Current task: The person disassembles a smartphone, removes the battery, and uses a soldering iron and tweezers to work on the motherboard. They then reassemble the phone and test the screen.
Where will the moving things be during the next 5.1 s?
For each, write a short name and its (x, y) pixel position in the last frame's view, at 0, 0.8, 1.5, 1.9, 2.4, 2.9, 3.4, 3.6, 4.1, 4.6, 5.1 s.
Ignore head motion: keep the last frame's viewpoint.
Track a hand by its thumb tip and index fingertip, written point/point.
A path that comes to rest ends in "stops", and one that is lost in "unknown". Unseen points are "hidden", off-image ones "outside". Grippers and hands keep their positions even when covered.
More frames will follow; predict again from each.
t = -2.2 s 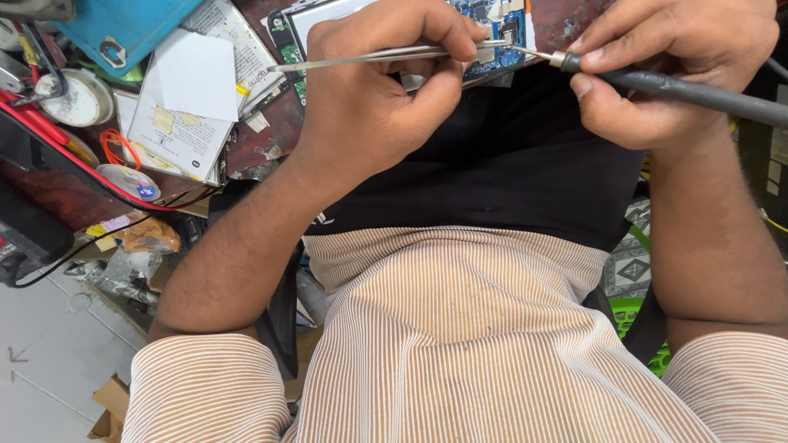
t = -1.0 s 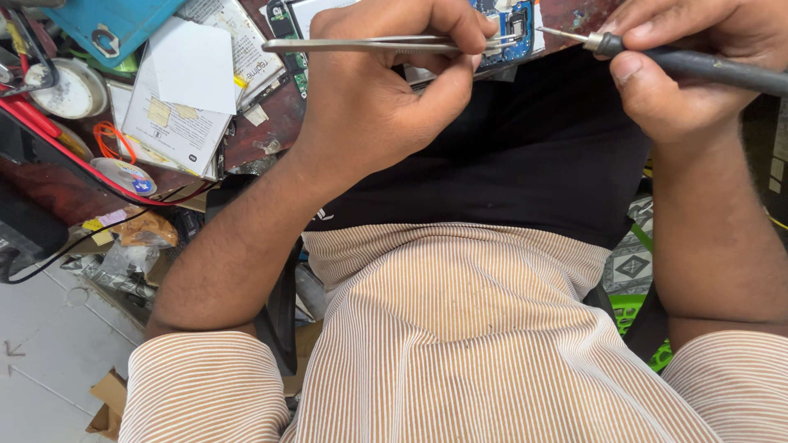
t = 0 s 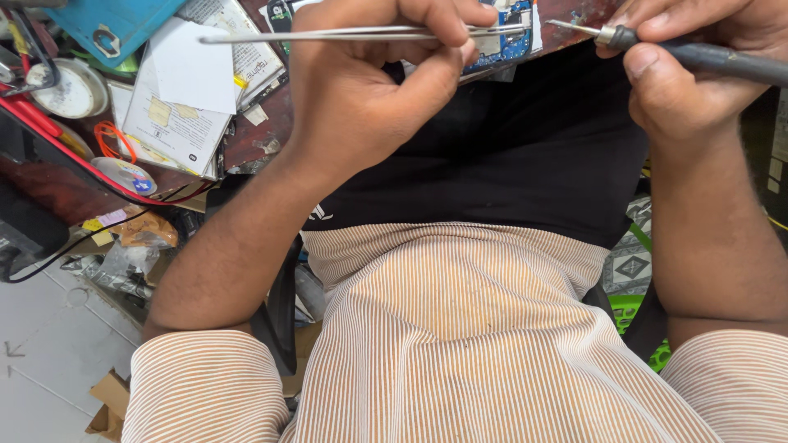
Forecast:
metal tweezers: (367, 33) (331, 82) (386, 95) (385, 92) (384, 77) (359, 45) (382, 57) (386, 52) (334, 88) (390, 139) (350, 143)
black-handled soldering iron: (689, 57) (687, 56) (686, 58) (686, 58) (684, 58) (683, 57) (687, 59) (694, 57) (682, 49) (577, 81) outside
left hand: (465, 33)/(463, 34) (417, 47)/(427, 32) (447, 81)/(459, 76) (447, 76)/(463, 70) (454, 67)/(463, 61) (446, 47)/(446, 31) (455, 58)/(467, 27) (463, 46)/(469, 29) (441, 67)/(436, 55) (453, 51)/(459, 47) (390, 42)/(394, 25)
right hand: (635, 44)/(653, 24) (634, 46)/(651, 33) (629, 51)/(642, 32) (627, 44)/(643, 34) (632, 48)/(646, 33) (632, 45)/(646, 32) (633, 48)/(653, 24) (634, 46)/(657, 21) (629, 31)/(648, 20) (558, 74)/(571, 24) (547, 56)/outside

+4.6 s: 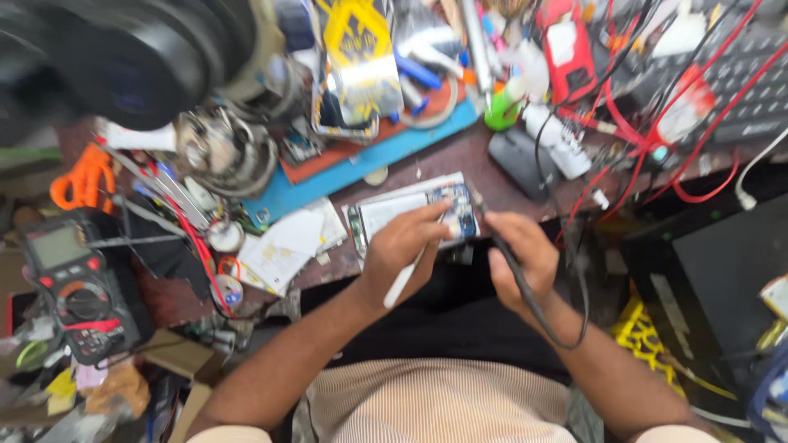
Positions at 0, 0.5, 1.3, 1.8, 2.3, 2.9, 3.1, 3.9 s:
metal tweezers: (406, 273) (386, 271) (408, 269) (428, 26) outside outside outside (439, 278)
black-handled soldering iron: (505, 251) (476, 200) outside outside hidden hidden hidden hidden
left hand: (439, 232)/(443, 229) (411, 225)/(415, 217) (423, 235)/(434, 219) (455, 9)/outside outside outside outside (415, 286)/(421, 265)
right hand: (495, 248)/(495, 225) (482, 233)/(480, 206) outside outside outside outside outside (435, 299)/(430, 262)

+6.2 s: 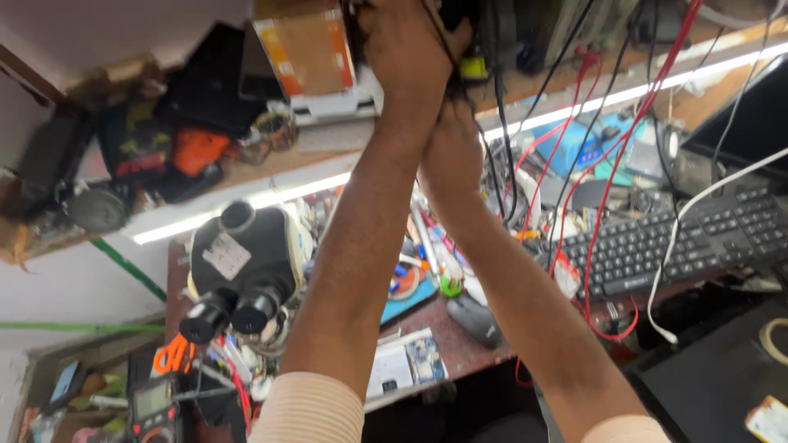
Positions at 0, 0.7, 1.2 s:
metal tweezers: (437, 27) outside outside
left hand: (477, 9)/outside outside outside
right hand: (414, 125)/(420, 106) (393, 55)/(408, 41) (403, 73)/(410, 67)

